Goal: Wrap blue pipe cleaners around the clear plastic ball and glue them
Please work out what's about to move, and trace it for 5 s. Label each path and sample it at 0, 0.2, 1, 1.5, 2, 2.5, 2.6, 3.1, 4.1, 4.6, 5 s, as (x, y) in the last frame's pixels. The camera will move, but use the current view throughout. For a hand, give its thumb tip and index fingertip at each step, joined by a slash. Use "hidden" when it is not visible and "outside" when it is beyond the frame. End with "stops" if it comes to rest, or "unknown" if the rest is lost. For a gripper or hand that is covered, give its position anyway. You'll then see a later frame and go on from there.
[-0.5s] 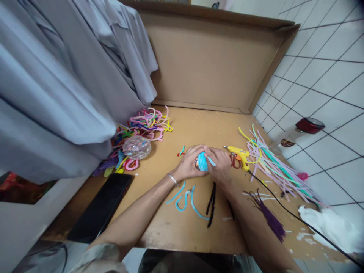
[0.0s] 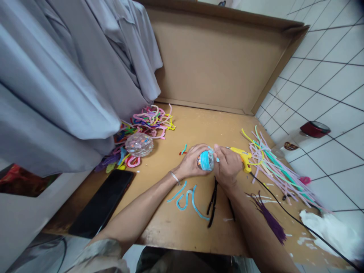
yellow hot glue gun: (242, 155) (242, 155) (242, 155) (242, 155) (242, 155) (242, 155) (242, 155) (242, 154) (247, 148) (241, 150) (236, 152)
left hand: (209, 172)/(211, 150) (209, 172)/(211, 150) (207, 176)/(212, 158) (208, 175)/(212, 157) (207, 174)/(209, 153) (208, 170)/(206, 149) (208, 170)/(206, 148) (206, 166)/(202, 146) (208, 162)/(202, 143) stops
right hand: (213, 155)/(211, 146) (214, 156)/(212, 146) (217, 147)/(205, 150) (217, 147)/(204, 148) (218, 148)/(204, 147) (210, 154)/(207, 150) (210, 155)/(206, 151) (236, 153)/(243, 151) (241, 151)/(249, 154) unknown

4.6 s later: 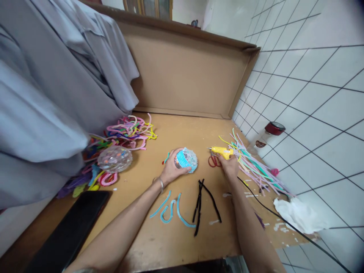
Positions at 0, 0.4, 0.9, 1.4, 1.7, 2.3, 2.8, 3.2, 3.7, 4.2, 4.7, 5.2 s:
yellow hot glue gun: (220, 152) (217, 154) (219, 149) (207, 146) (209, 148) stops

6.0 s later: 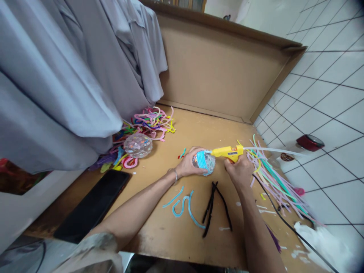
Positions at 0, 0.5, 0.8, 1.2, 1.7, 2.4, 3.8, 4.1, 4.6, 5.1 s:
yellow hot glue gun: (229, 152) (228, 152) (227, 152) (227, 152) (228, 152) (227, 152) (232, 159) (234, 161) stops
right hand: (228, 158)/(232, 159) (228, 158)/(232, 159) (228, 158)/(232, 159) (228, 158)/(231, 161) (228, 159)/(231, 161) (228, 159)/(232, 161) (231, 160)/(238, 161) (220, 158)/(222, 148) (212, 163)/(209, 165) (211, 163)/(207, 166)

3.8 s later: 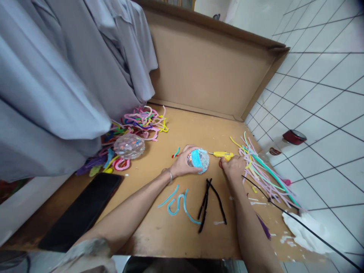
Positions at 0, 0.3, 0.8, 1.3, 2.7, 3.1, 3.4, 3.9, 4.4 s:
right hand: (224, 157)/(231, 157) (213, 155)/(215, 146) (205, 160)/(202, 162) (205, 160)/(201, 163) (203, 161)/(199, 163) (203, 161)/(199, 164) (203, 162)/(199, 164) (201, 163)/(198, 166) (213, 154)/(205, 151)

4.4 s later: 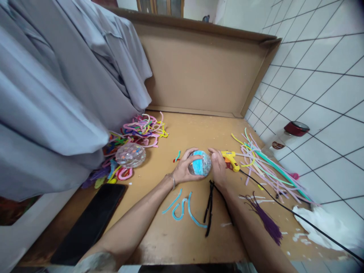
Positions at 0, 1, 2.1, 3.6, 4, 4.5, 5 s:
left hand: (203, 178)/(202, 159) (202, 179)/(203, 161) (204, 183)/(209, 168) (203, 180)/(205, 163) (202, 173)/(200, 155) (201, 171)/(200, 154) (200, 168)/(198, 151)
right hand: (213, 155)/(206, 152) (211, 152)/(206, 154) (212, 155)/(210, 160) (208, 155)/(203, 159) (206, 155)/(198, 154) (201, 162)/(200, 162) (205, 160)/(199, 159)

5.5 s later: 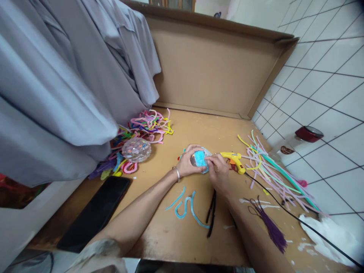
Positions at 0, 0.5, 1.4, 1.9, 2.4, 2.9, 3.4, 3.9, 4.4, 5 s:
left hand: (205, 169)/(204, 151) (205, 169)/(204, 151) (206, 174)/(207, 156) (207, 176)/(211, 165) (205, 174)/(208, 161) (206, 175)/(208, 160) (206, 172)/(205, 155) (191, 157)/(201, 152) (192, 158)/(196, 148) (193, 155)/(196, 149)
right hand: (209, 161)/(203, 160) (209, 163)/(202, 162) (218, 159)/(213, 153) (217, 158)/(207, 153) (212, 161)/(205, 153) (214, 161)/(205, 152) (218, 154)/(203, 149) (230, 153)/(205, 150) (201, 162)/(203, 148) (201, 161)/(206, 148)

